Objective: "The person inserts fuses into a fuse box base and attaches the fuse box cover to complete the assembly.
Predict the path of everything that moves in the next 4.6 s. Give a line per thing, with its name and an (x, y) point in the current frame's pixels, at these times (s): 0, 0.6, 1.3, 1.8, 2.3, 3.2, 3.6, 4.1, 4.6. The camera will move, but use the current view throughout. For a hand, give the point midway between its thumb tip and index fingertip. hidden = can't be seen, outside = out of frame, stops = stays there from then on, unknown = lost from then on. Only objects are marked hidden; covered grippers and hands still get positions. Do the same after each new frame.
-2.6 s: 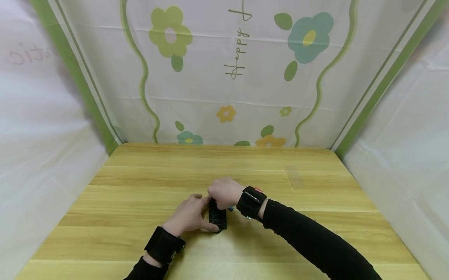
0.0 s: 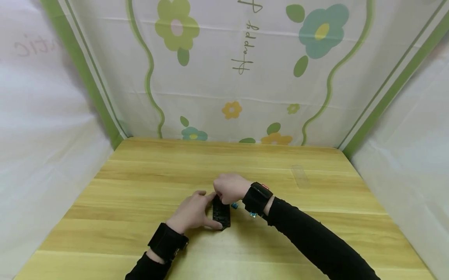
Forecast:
right hand: (223, 196) (226, 195) (243, 186) (259, 185) (262, 190) (262, 199) (264, 201) (262, 201) (260, 201)

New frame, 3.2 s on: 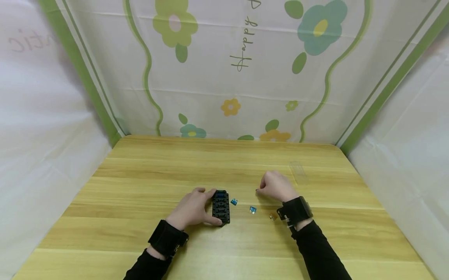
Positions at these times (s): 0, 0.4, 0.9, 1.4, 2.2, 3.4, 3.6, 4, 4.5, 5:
small blue blade fuse: (257, 191) (257, 191) (256, 191) (256, 192) (258, 191) (258, 191) (258, 191) (259, 188) (257, 181) (247, 184)
right hand: (260, 196) (262, 197) (261, 197) (258, 197) (261, 197) (265, 194) (265, 194) (266, 191) (261, 187) (248, 185)

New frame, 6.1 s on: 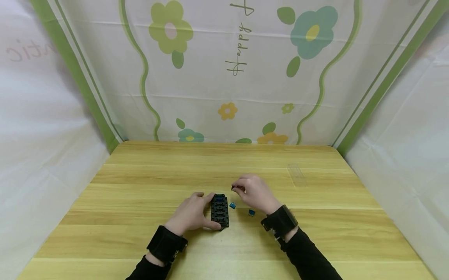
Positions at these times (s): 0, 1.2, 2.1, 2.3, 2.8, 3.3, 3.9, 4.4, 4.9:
small blue blade fuse: (233, 188) (221, 201) (220, 201) (220, 201) (219, 202) (220, 202) (219, 203) hidden hidden
right hand: (232, 190) (219, 202) (218, 204) (218, 204) (218, 205) (219, 205) (219, 206) (217, 205) (215, 205)

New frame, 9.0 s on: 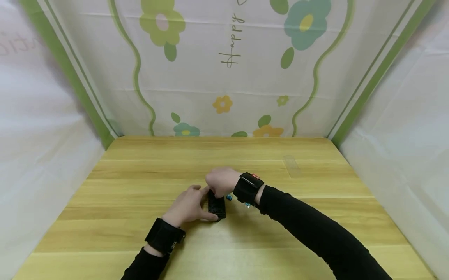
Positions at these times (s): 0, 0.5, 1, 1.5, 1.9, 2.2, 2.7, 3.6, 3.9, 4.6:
right hand: (217, 194) (214, 193) (216, 194) (215, 194) (217, 194) (217, 195) (219, 195) (231, 195) (231, 197) (230, 200)

